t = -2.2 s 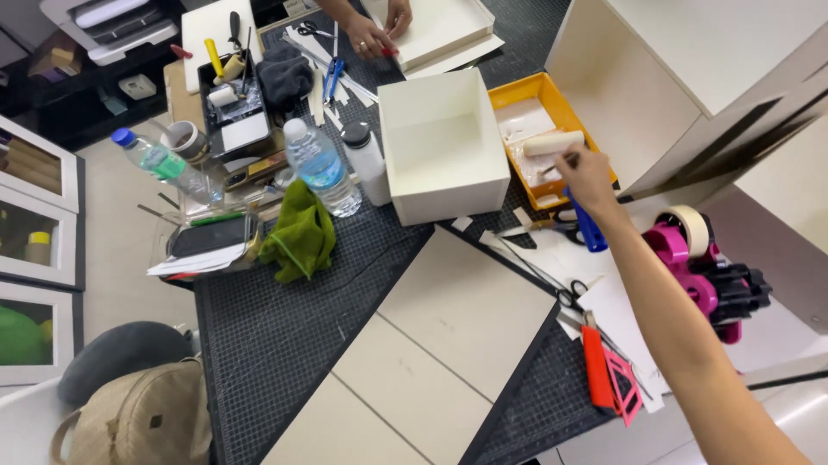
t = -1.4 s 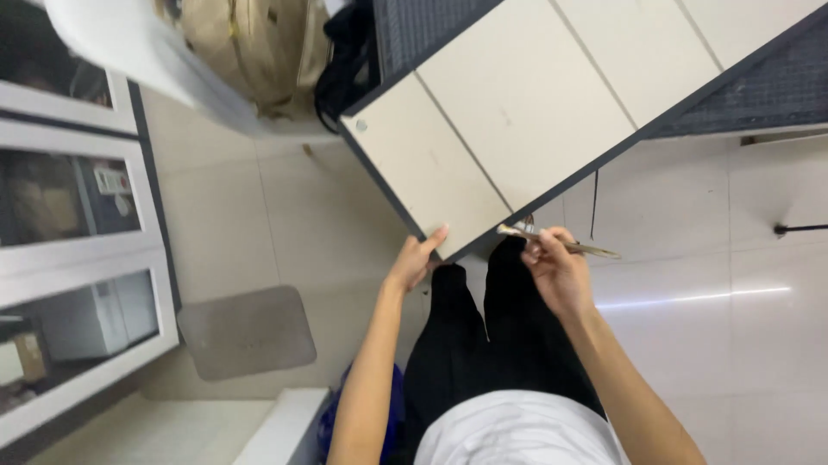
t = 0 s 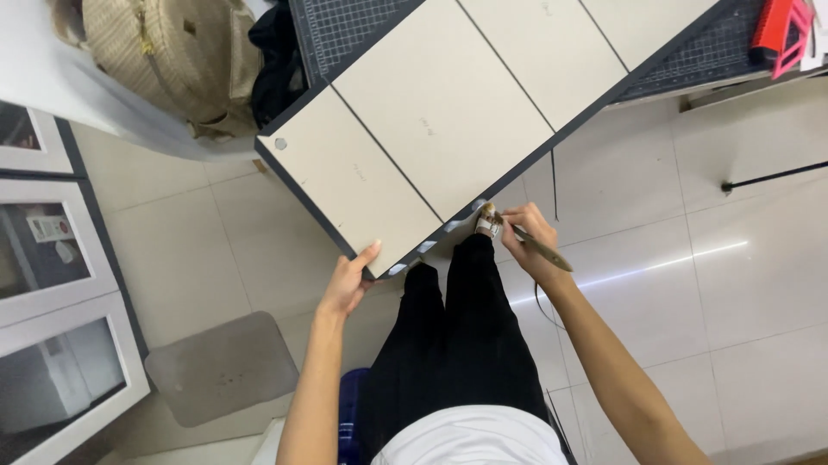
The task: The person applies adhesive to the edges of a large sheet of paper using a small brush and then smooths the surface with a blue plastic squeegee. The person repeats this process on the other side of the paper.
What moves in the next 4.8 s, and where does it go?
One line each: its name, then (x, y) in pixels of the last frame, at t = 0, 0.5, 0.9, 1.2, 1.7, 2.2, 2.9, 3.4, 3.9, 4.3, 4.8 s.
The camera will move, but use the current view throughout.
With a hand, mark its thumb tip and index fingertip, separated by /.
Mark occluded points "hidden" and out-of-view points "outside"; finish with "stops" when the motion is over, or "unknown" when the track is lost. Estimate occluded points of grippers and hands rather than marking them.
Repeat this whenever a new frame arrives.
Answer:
small wooden-handled glue brush: (528, 239) (521, 234) (469, 297) (464, 309) (501, 261) (444, 316) (439, 325) (495, 284) (545, 217) (479, 251) (491, 252)
left hand: (383, 243)/(382, 246) (386, 241)/(384, 241) (412, 232)/(396, 242) (409, 239)/(396, 251) (405, 239)/(399, 247) (398, 248)/(394, 254) (403, 252)/(398, 254) (410, 245)/(406, 247) (379, 256)/(384, 252) (379, 255)/(382, 250) (376, 255)/(377, 250)
right hand: (503, 221)/(502, 223) (501, 213)/(500, 215) (445, 281)/(442, 284) (431, 290)/(430, 297) (475, 245)/(475, 244) (427, 293)/(430, 295) (420, 303)/(421, 306) (465, 268)/(462, 273) (521, 199)/(518, 203) (451, 246)/(452, 252) (474, 229)/(476, 235)

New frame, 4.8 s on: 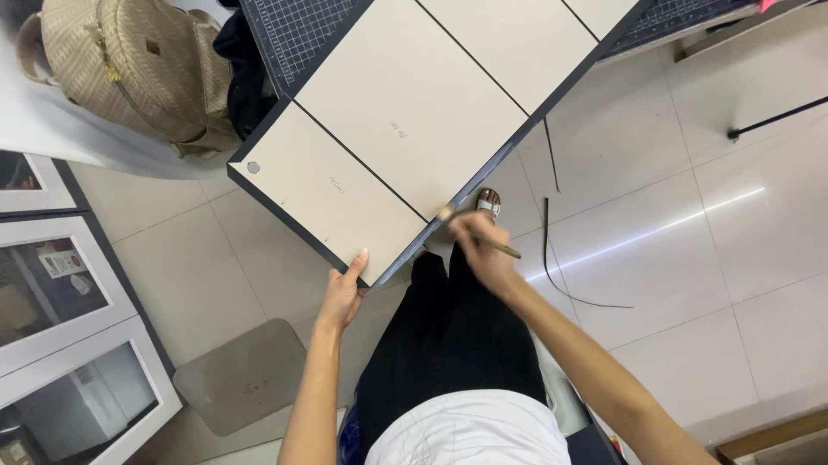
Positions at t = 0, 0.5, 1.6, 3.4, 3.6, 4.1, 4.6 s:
large black-backed sheet with beige panels: (468, 58) (456, 59) (455, 67) (441, 66) (441, 66) (441, 66) (426, 66)
small wooden-handled glue brush: (480, 235) (543, 167) (461, 257) outside outside (616, 130) (559, 175)
left hand: (367, 252)/(369, 246) (351, 256)/(353, 252) (351, 252)/(354, 250) (334, 178)/(300, 168) (422, 146)/(381, 121) (448, 157)/(470, 110) (466, 176)/(476, 112)
right hand: (460, 214)/(463, 219) (532, 149)/(532, 154) (442, 237)/(444, 246) outside outside (580, 106)/(574, 113) (535, 144)/(532, 152)

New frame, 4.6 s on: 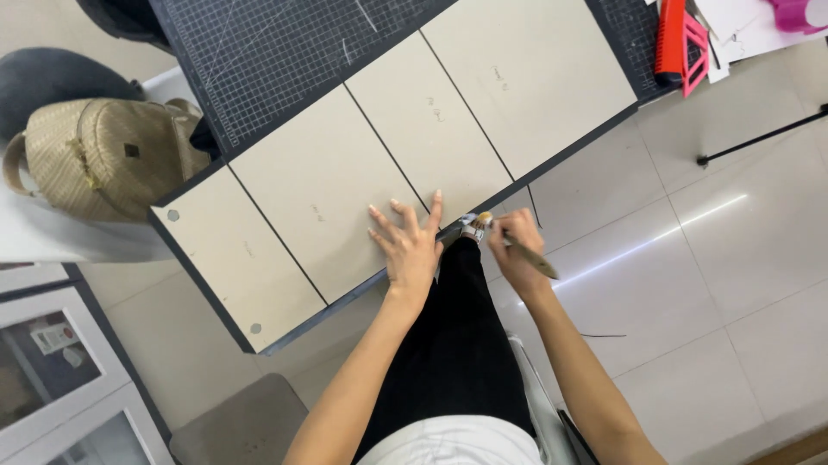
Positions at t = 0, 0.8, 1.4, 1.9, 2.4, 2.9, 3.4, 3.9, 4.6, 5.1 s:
small wooden-handled glue brush: (520, 249) (510, 231) (452, 263) (455, 263) (469, 266) (561, 197) (594, 188) (532, 221) outside outside
left hand: (435, 248)/(436, 194) (434, 246)/(435, 194) (400, 262)/(402, 205) (400, 269)/(397, 206) (401, 268)/(396, 206) (451, 236)/(465, 184) (447, 235)/(466, 178) (436, 245)/(465, 178) (503, 193)/(508, 148) (504, 208)/(503, 153)
right hand: (495, 220)/(493, 229) (499, 207)/(498, 216) (427, 249)/(428, 256) (430, 251)/(432, 257) (445, 248)/(446, 255) (549, 173)/(549, 178) (572, 160)/(573, 165) (515, 201)/(515, 209) outside outside

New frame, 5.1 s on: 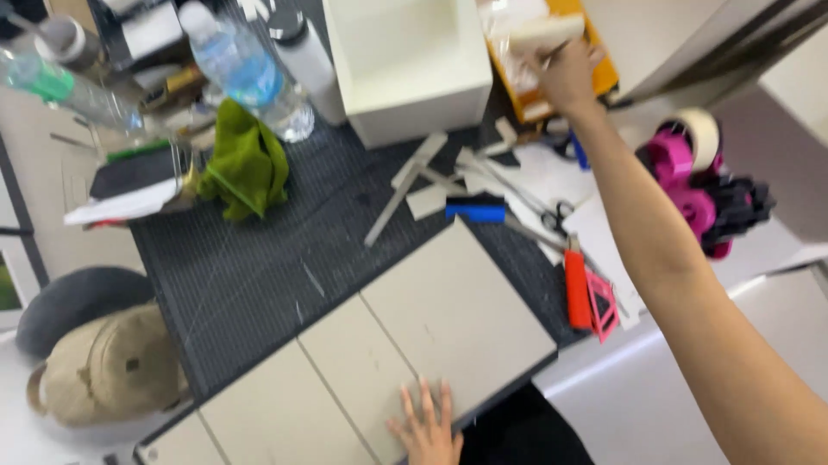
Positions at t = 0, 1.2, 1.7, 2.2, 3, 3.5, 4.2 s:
small wooden-handled glue brush: (556, 54) (558, 418) (535, 430) (513, 441) (544, 424) (621, 395) (601, 382)
left hand: (454, 426)/(444, 382) (455, 432)/(459, 388) (457, 435)/(459, 388) (439, 442)/(442, 390) (432, 441)/(444, 391) (465, 418)/(467, 380) (478, 394)/(469, 389)
right hand: (531, 57)/(537, 69) (542, 401)/(543, 410) (521, 406)/(519, 411) (490, 425)/(487, 432) (520, 410)/(515, 416) (590, 376)/(582, 383) (571, 365)/(570, 375)

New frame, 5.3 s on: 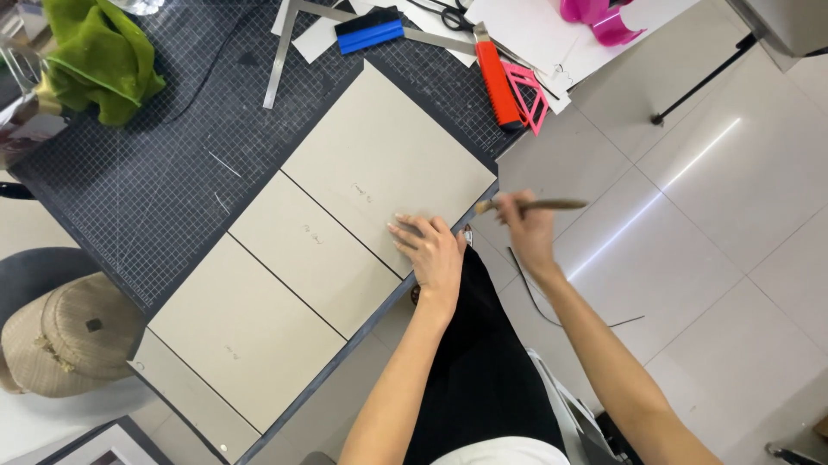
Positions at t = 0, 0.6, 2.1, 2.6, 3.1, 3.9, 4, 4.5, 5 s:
large black-backed sheet with beige panels: (292, 284) (292, 284) (292, 284) (292, 284) (292, 297) (278, 316) (269, 326) (84, 315) (171, 211)
small wooden-handled glue brush: (530, 204) (574, 186) outside stops
blue plastic squeegee: (370, 31) (370, 31) (361, 45) (468, 44) (533, 185) (527, 206) (538, 194) (449, 69) (172, 216)
green cloth: (102, 61) (102, 61) (121, 75) (111, 71) stops
left hand: (454, 238)/(424, 234) (462, 239)/(427, 235) (199, 118)/(209, 126) (151, 403)/(146, 405) outside/(172, 457) outside outside outside/(14, 457) (21, 436)/(18, 436)
right hand: (506, 194)/(505, 204) (544, 171)/(536, 184) (379, 54)/(366, 26) (467, 63)/(468, 68) (524, 186)/(518, 174) (519, 198)/(507, 189) (529, 187)/(514, 174) (444, 72)/(447, 63) (230, 201)/(183, 193)

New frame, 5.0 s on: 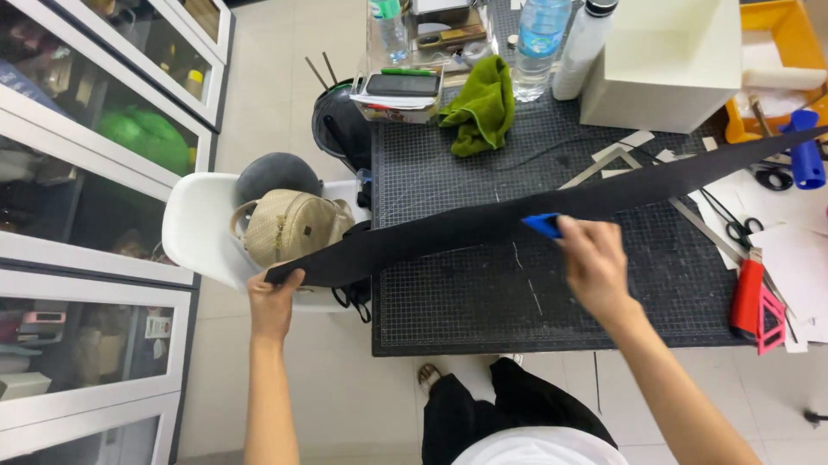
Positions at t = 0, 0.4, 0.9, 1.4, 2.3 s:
large black-backed sheet with beige panels: (517, 217) (501, 215) (467, 227) (483, 222) hidden
blue plastic squeegee: (545, 226) (539, 191) (340, 237) (276, 255) (664, 118)
left hand: (304, 271)/(303, 270) (317, 268)/(323, 264) (319, 269)/(323, 280) (307, 270)/(306, 292) unknown
right hand: (569, 239)/(565, 219) (543, 199)/(548, 171) (350, 257)/(346, 230) (277, 273)/(273, 248) (650, 129)/(673, 98)

